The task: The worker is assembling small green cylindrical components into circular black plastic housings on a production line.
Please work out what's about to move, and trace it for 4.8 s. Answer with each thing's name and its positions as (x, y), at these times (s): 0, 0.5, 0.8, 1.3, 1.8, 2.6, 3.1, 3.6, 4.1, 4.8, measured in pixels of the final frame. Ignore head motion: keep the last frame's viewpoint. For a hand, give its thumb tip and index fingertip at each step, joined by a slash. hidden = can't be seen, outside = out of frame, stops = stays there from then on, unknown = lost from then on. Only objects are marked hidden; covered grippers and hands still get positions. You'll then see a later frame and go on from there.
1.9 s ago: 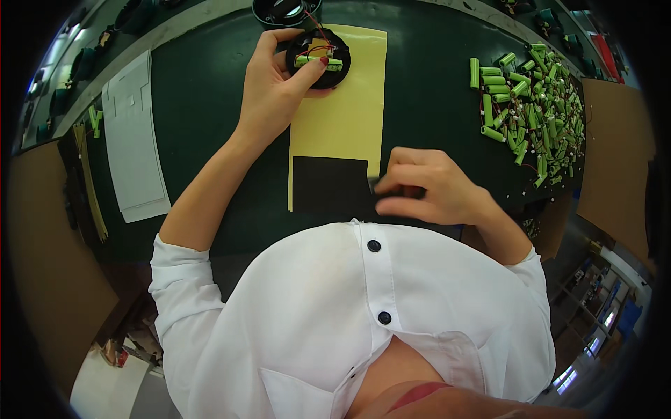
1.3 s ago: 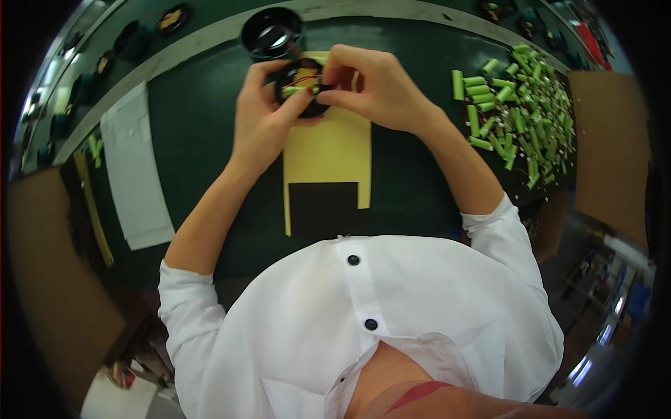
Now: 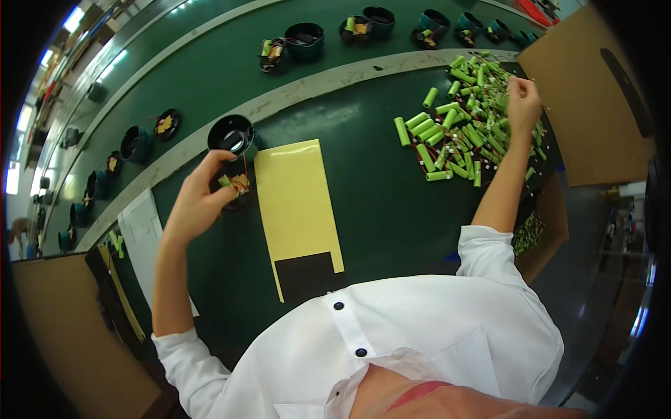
teal round housing: (233, 138) (224, 78) (244, 70) stops
black round cover with circuit board: (232, 185) (198, 108) (210, 100) stops
green battery with wire: (228, 183) (192, 96) stops
teal round housing: (136, 145) (136, 145) (136, 145) (140, 141) (162, 142) (213, 153) (247, 163) (241, 153) (237, 150) (224, 143)
black round cover with circuit board: (167, 125) (167, 125) (167, 125) (167, 125) (176, 115) (229, 122) (271, 128) (297, 109) (295, 116) (274, 143)
green battery with wire: hidden (425, 102) (382, 150) (380, 160) (382, 161) (368, 153) (316, 160) (330, 144) (330, 152) (317, 176)
left hand: (230, 188)/(231, 159) (192, 107)/(210, 86) (230, 117)/(232, 91) (149, 148)/(131, 140) (161, 157)/(157, 133) (199, 173)/(217, 135) (229, 180)/(256, 141) (260, 166)/(240, 148) (254, 163)/(231, 145) (257, 173)/(255, 164)
right hand: (512, 76)/(514, 80) (426, 71)/(427, 78) (372, 132)/(374, 132) (358, 144)/(361, 143) (360, 145)/(362, 144) (350, 133)/(352, 133) (298, 117)/(296, 123) (317, 102)/(312, 106) (317, 106)/(313, 111) (299, 138)/(300, 142)

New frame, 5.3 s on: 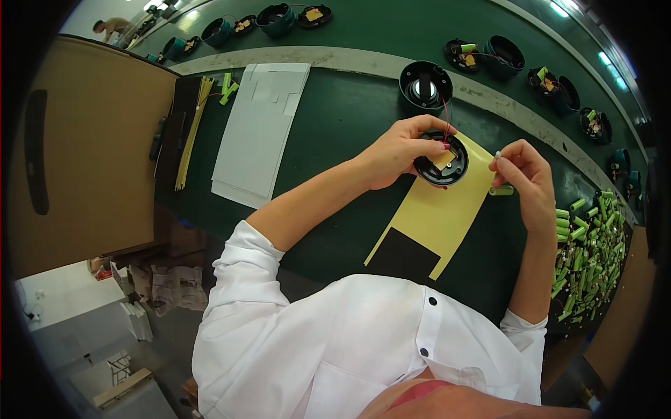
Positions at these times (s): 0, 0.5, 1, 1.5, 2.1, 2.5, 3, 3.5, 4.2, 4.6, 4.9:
green battery with wire: (501, 191) (489, 180) (498, 161) (479, 167) (479, 174) (481, 181) (450, 162) (447, 161) (448, 156) stops
small black foam pad: hidden hidden hidden hidden hidden hidden hidden (427, 262) (431, 261) (490, 214) (464, 166)
left hand: (447, 146)/(447, 130) (452, 173)/(444, 137) (445, 161)/(445, 131) (441, 176)/(451, 129) (438, 166)/(457, 133) (439, 161)/(451, 127) (450, 160)/(451, 131) (452, 164)/(451, 132) (455, 155)/(450, 129) stops
right hand: (500, 160)/(499, 159) (489, 166)/(490, 164) (477, 152)/(482, 152) (472, 157)/(477, 158) (469, 162)/(474, 161) (495, 191)/(497, 179) (459, 179)/(466, 162) (464, 167)/(470, 153) (428, 268)/(440, 263) (493, 227)/(502, 217) (459, 170)/(471, 159)

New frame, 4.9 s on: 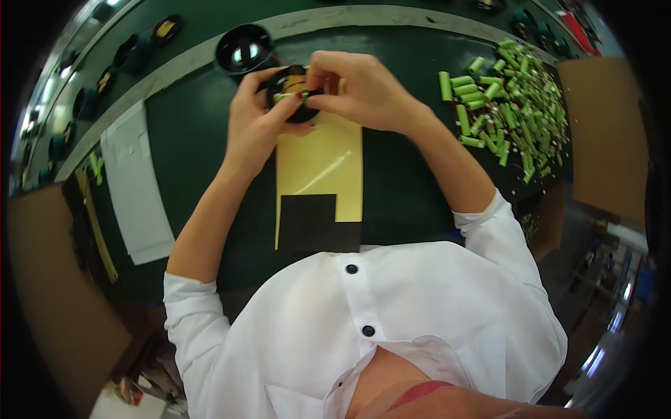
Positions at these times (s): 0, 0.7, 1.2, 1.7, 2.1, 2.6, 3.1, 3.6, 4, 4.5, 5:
yellow backing sheet with black pads: (320, 166) (320, 166) (320, 166) (320, 166) (320, 166) (338, 117) (341, 130) stops
teal round housing: (245, 52) (245, 52) (249, 43) outside outside stops
black round cover with circuit board: (295, 93) (294, 97) (241, 86) (229, 9) outside stops
green battery with wire: (292, 96) (282, 103) (231, 91) (219, 2) outside stops
teal round housing: (131, 54) (131, 54) (131, 54) (131, 54) (131, 54) (131, 54) (151, 44) (161, 40) (199, 45) (270, 55) (261, 61)
black round cover with circuit board: (166, 29) (166, 29) (166, 29) (166, 29) (166, 29) (166, 29) (166, 29) (180, 23) (250, 28) (330, 54) (354, 55)
green battery with wire: hidden hidden hidden (495, 89) (475, 89) (407, 105) (395, 110) (395, 112) (396, 110) (389, 92) (398, 90)
left hand: (297, 92)/(286, 71) (286, 103)/(282, 73) (230, 98)/(240, 67) (221, 12)/outside (257, 67)/(282, 22) (343, 135)/(351, 92) (163, 46)/(138, 43) (152, 51)/(150, 37) (169, 66)/(183, 31) (223, 59)/(282, 33) (189, 67)/(286, 38)
right hand: (312, 101)/(317, 83) (348, 82)/(357, 63) (541, 74)/(541, 79) (496, 52)/(493, 58) (472, 61)/(467, 63) (382, 77)/(378, 85) (362, 82)/(356, 88) (364, 85)/(359, 91) (363, 81)/(358, 88) (367, 54)/(360, 57) (389, 48)/(375, 53)

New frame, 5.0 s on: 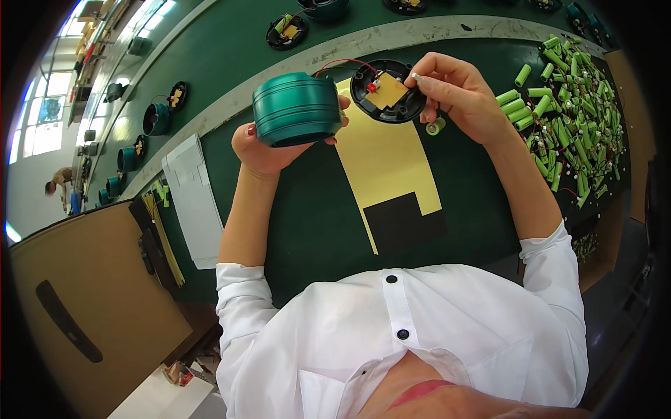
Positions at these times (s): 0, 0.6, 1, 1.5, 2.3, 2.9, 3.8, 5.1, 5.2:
teal round housing: (297, 109) (311, 92) (303, 95) stops
black round cover with circuit board: (387, 91) (396, 114) (371, 132) (367, 154) (362, 145) (359, 150) (355, 131) stops
green battery with wire: (435, 126) (428, 148) (403, 158) (431, 135) (401, 136) (401, 145) (365, 135) (357, 137) (355, 135)
left hand: (228, 128)/(318, 77) (312, 115)/(303, 85) (362, 142)/(345, 107) (376, 168)/(371, 125) (371, 163)/(351, 120) (372, 163)/(354, 117) (356, 144)/(345, 108) (359, 134)/(346, 107) (356, 133)/(344, 106)
right hand: (420, 80)/(408, 85) (418, 108)/(412, 111) (401, 132)/(393, 131) (407, 117)/(403, 114) (381, 130)/(386, 128) (380, 143)/(388, 138) (381, 142)/(385, 130) (411, 201)/(415, 190) (409, 211)/(416, 202)

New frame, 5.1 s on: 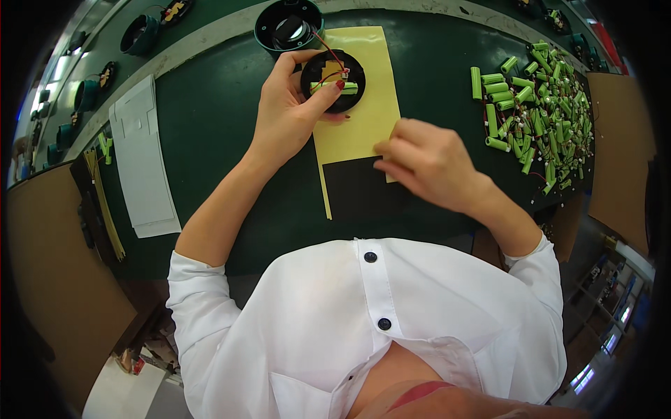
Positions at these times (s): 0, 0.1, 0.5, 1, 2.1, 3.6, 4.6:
teal round housing: (288, 28) (288, 28) (288, 28) (288, 28) (304, 30) outside outside
black round cover with circuit board: (333, 81) (330, 80) (332, 82) (327, 79) (333, 90) outside outside
green battery with wire: (334, 88) (331, 86) (333, 89) (316, 89) (310, 97) outside outside
teal round housing: (141, 36) (141, 36) (141, 36) (141, 36) (141, 36) (141, 36) (220, 10)
small black foam pad: (375, 170) (372, 168) (386, 111) hidden hidden hidden hidden
left hand: (339, 83)/(328, 56) (336, 81)/(326, 55) (339, 82)/(326, 59) (326, 86)/(319, 59) (316, 97)/(312, 52) (144, 23)/(140, 9) (200, 37)/(211, 1)
right hand: (386, 162)/(393, 149) (381, 173)/(391, 163) (393, 111)/(404, 100) (347, 99)/(357, 86) (569, 106)/(573, 106) (499, 50)/(504, 55) (426, 71)/(422, 68)

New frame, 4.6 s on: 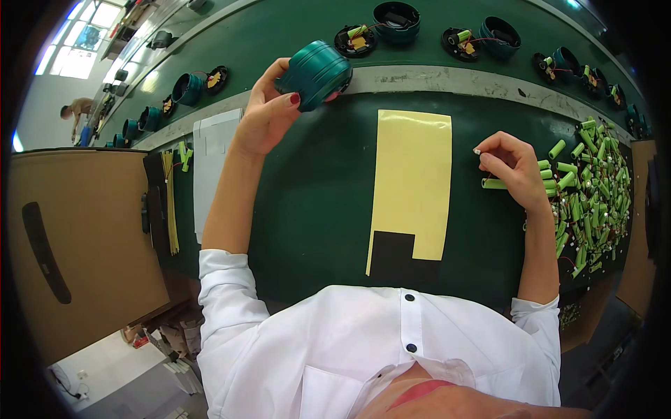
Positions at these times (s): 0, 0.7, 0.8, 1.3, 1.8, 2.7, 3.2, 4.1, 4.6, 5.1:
teal round housing: (315, 74) (410, 150) (396, 149) (365, 112) stops
black round cover with circuit board: hidden (451, 123) (456, 141) (435, 127) (437, 124) (407, 176) (393, 174) (401, 175) (393, 168) (393, 168)
green battery with wire: (495, 183) (495, 185) (494, 184) (489, 168) (478, 169) (457, 171) (450, 172) (434, 179) (440, 183) (397, 173)
left hand: (295, 97)/(306, 61) (375, 170)/(414, 113) (370, 181)/(398, 141) (337, 139)/(353, 101) (404, 199)/(410, 168) (393, 177)/(400, 148) (395, 182)/(389, 145) (393, 191)/(402, 144) (385, 183)/(391, 138) (395, 175)/(393, 139)
right hand: (484, 158)/(480, 154) (484, 155)/(483, 154) (482, 155)/(480, 153) (485, 144)/(487, 142) (456, 132)/(460, 129) (424, 161)/(426, 157) (426, 163)/(431, 161) (425, 167)/(430, 165) (454, 192)/(457, 182) (410, 186)/(412, 171)

